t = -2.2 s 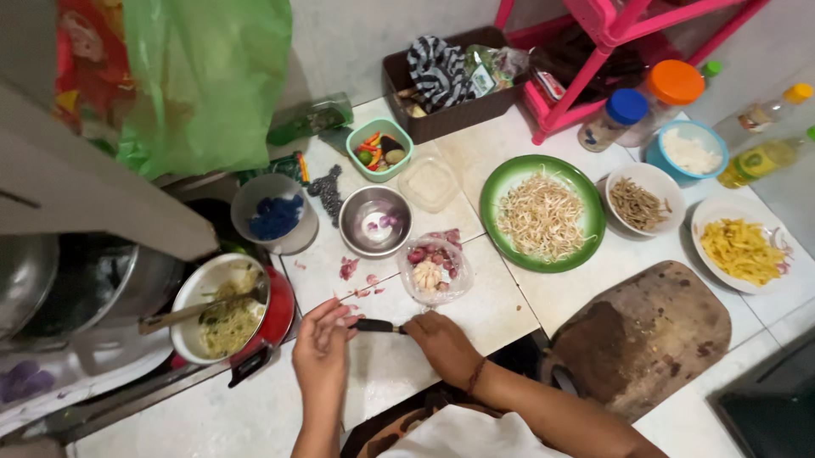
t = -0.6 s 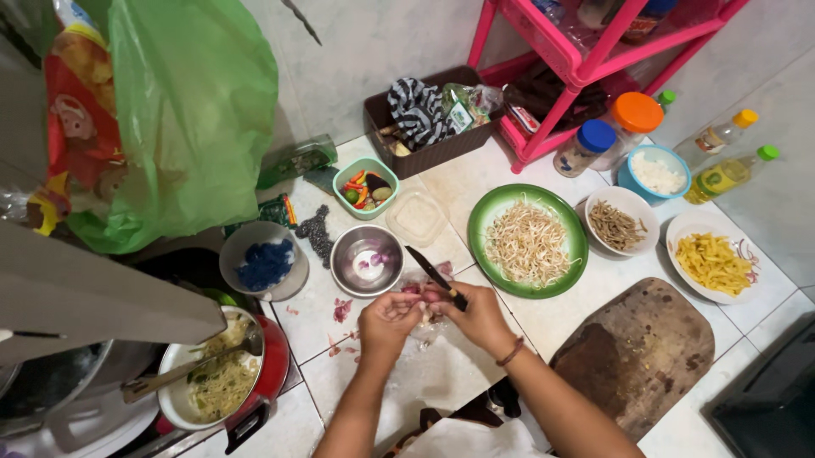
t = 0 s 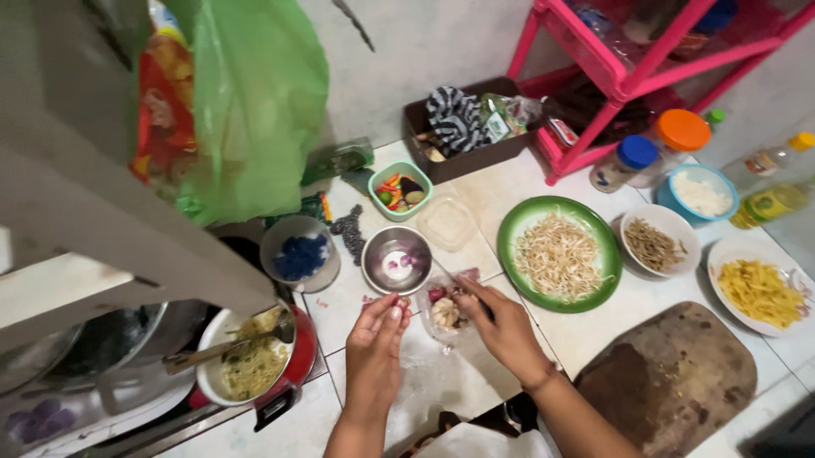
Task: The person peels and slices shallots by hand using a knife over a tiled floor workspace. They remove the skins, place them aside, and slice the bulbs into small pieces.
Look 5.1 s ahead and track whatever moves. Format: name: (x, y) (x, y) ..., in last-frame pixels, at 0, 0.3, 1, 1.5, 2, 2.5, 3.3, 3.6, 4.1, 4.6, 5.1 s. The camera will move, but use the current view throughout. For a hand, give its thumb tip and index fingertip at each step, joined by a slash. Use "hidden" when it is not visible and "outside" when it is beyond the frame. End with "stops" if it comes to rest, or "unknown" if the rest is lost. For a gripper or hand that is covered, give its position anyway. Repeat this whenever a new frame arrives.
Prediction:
black-handled knife: (474, 298) (424, 339) (429, 353) (423, 343) (428, 339) (427, 340) (427, 355) (425, 349) (423, 322) (413, 322) (414, 366)
small purple shallot: (401, 305) (391, 317) (394, 333) (404, 334) (404, 334) (401, 336) (396, 336) (401, 342) (389, 337) (378, 340) (381, 341)
left hand: (395, 312)/(397, 297) (399, 333)/(396, 311) (403, 347)/(398, 338) (411, 348)/(400, 334) (401, 341)/(400, 323) (407, 344)/(402, 324) (402, 346)/(391, 332) (409, 350)/(399, 341) (392, 351)/(380, 321) (376, 353)/(368, 333) (386, 354)/(375, 340)
right hand: (461, 302)/(459, 278) (439, 358)/(414, 312) (432, 362)/(413, 326) (429, 352)/(416, 330) (443, 343)/(424, 334) (441, 346)/(419, 328) (429, 363)/(412, 327) (429, 356)/(416, 332) (419, 325)/(405, 309) (421, 332)/(404, 304) (416, 373)/(401, 338)

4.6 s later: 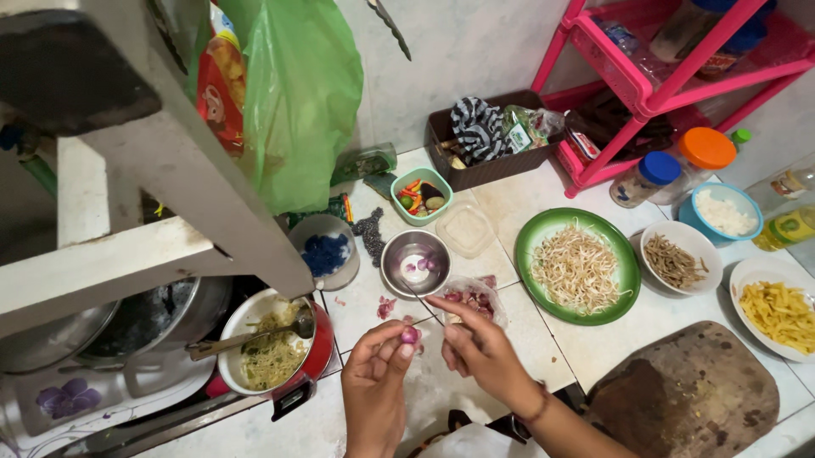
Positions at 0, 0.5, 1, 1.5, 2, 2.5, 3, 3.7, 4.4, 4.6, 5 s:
black-handled knife: (442, 322) (446, 360) (452, 352) (458, 346) (463, 344) (461, 344) (461, 349) (460, 333) (450, 332) (448, 335) (527, 312)
small purple shallot: (409, 336) (412, 337) (423, 339) (434, 334) (436, 330) (435, 326) (436, 325) (436, 329) (376, 310) (385, 305) (432, 278)
left hand: (406, 348)/(398, 328) (415, 350)/(405, 336) (423, 349)/(411, 341) (430, 345)/(418, 334) (436, 343)/(421, 326) (428, 342)/(414, 325) (427, 341)/(415, 328) (427, 337)/(421, 309) (371, 318)/(363, 306) (382, 312)/(375, 301) (428, 286)/(425, 269)
right hand: (449, 332)/(434, 304) (448, 368)/(435, 333) (458, 360)/(442, 332) (463, 354)/(445, 326) (466, 347)/(442, 325) (463, 353)/(442, 318) (461, 355)/(449, 312) (471, 344)/(450, 314) (431, 335)/(426, 329) (427, 353)/(442, 328) (506, 311)/(501, 306)

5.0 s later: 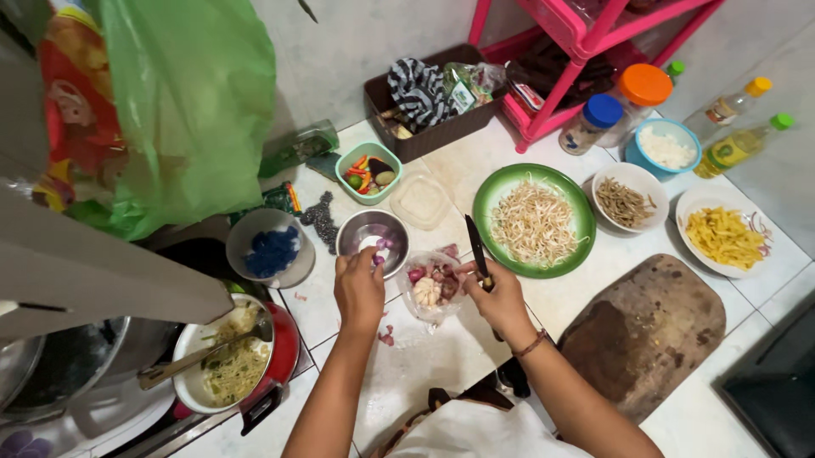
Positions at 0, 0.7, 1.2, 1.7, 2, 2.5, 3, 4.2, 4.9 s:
black-handled knife: (485, 277) (437, 285) (448, 295) (441, 297) (447, 290) (463, 285) (459, 283) (463, 292) (417, 312)
garlic cloves: hidden hidden hidden hidden hidden hidden hidden (433, 295) (378, 303)
left hand: (382, 267)/(376, 249) (424, 316)/(412, 287) (435, 324)/(429, 313) (423, 317)/(425, 307) (412, 317)/(413, 308) (430, 294)/(420, 272) (422, 297)/(424, 277) (423, 299)/(427, 285) (386, 307)/(370, 301)
right hand: (464, 279)/(459, 275) (432, 300)/(426, 272) (440, 306)/(440, 292) (431, 315)/(436, 300) (428, 297)/(437, 274) (433, 293)/(431, 272) (444, 283)/(438, 267) (438, 298)/(450, 292) (421, 326)/(396, 286)

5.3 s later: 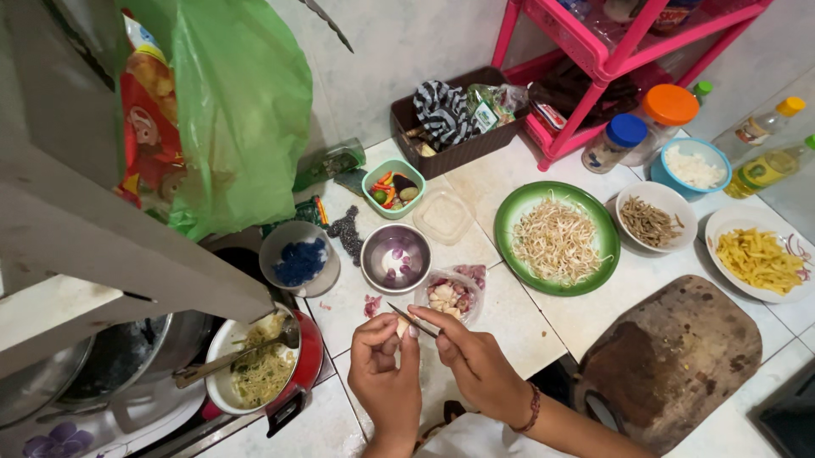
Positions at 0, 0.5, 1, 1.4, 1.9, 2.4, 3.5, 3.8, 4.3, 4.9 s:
black-handled knife: (433, 333) (443, 324) (454, 309) (454, 315) (434, 332) (435, 328) (445, 322) (427, 340) (425, 332) (416, 321)
garlic cloves: (402, 327) (411, 322) (426, 323) (412, 324) (409, 329) (418, 326) (405, 328) (393, 339) (398, 335) (413, 334)
left hand: (412, 333)/(395, 328) (412, 332)/(404, 322) (419, 336)/(409, 323) (418, 331)/(413, 320) (418, 336)/(409, 327) (421, 336)/(414, 322) (412, 338)/(402, 321) (409, 339)/(401, 324) (405, 339)/(401, 326) (420, 343)/(411, 332)
right hand: (437, 339)/(416, 309) (437, 334)/(420, 314) (435, 311)/(426, 317) (432, 329)/(423, 297) (439, 333)/(419, 319) (444, 338)/(430, 324) (442, 326)/(428, 300) (428, 344)/(411, 313) (430, 332)/(411, 319) (423, 322)/(422, 328)

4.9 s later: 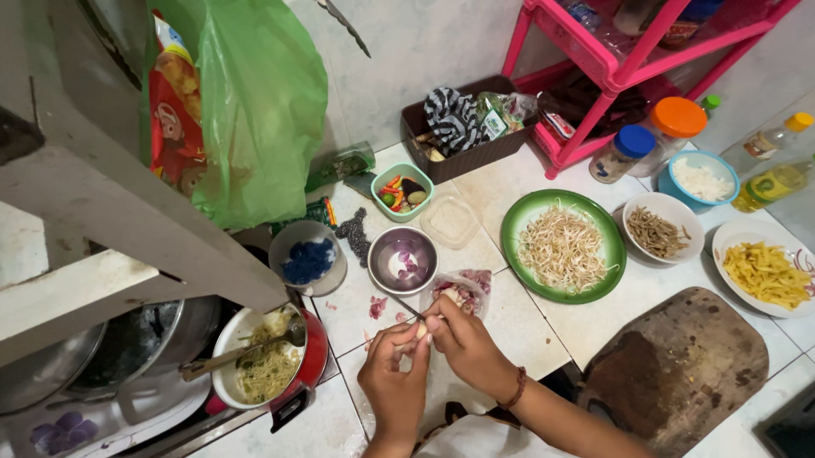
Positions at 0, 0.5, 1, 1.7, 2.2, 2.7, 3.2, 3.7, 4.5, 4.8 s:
black-handled knife: (423, 318) (421, 311) (424, 312) (438, 319) (427, 312) (416, 352) (419, 349) (449, 313) (428, 350) (436, 333)
garlic cloves: (419, 331) (416, 330) (391, 338) (402, 332) (387, 322) (381, 329) (386, 330) (399, 334) (393, 330) (400, 334)
left hand: (426, 340)/(417, 329) (418, 337)/(414, 326) (405, 326)/(401, 311) (412, 333)/(413, 326) (379, 328)/(382, 308) (375, 339)/(374, 322) (380, 339)/(383, 327) (391, 342)/(398, 324) stops
right hand: (430, 319)/(428, 325) (431, 313)/(430, 323) (433, 312)/(432, 328) (441, 305)/(434, 317) (428, 314)/(414, 293) (414, 362)/(393, 327) (418, 357)/(398, 330) (442, 318)/(426, 296) (428, 358)/(408, 332) (437, 339)/(415, 314)

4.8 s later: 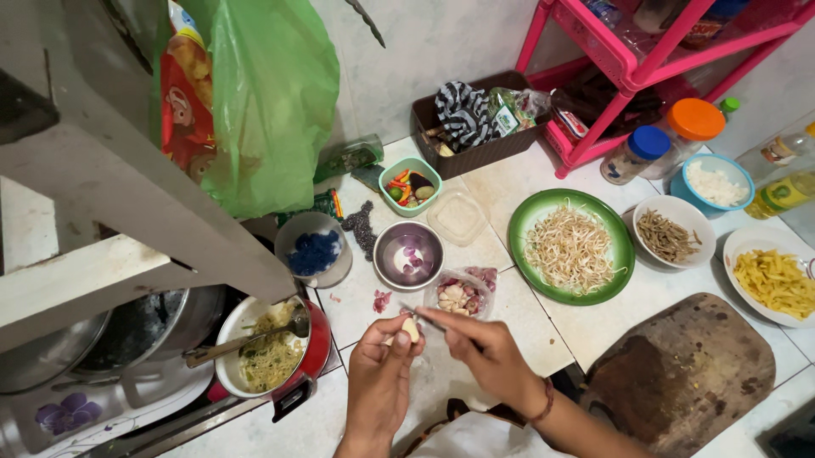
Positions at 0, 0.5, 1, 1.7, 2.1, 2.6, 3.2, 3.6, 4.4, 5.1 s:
black-handled knife: (446, 331) (440, 348) (440, 348) (444, 342) (458, 319) (439, 346) (442, 339) (449, 323) (439, 348) (443, 338)
left hand: (402, 334)/(407, 321) (399, 335)/(400, 316) (402, 335)/(399, 316) (401, 333)/(402, 323) (412, 337)/(412, 316) (399, 337)/(389, 325) (403, 337)/(397, 326) (412, 341)/(403, 307) (398, 336)/(396, 325) (404, 333)/(401, 322)
right hand: (447, 337)/(425, 311) (440, 353)/(424, 323) (438, 356)/(419, 325) (445, 348)/(426, 323) (457, 325)/(437, 300) (440, 353)/(421, 321) (444, 345)/(425, 323) (451, 329)/(434, 307) (438, 354)/(418, 319) (441, 343)/(422, 317)

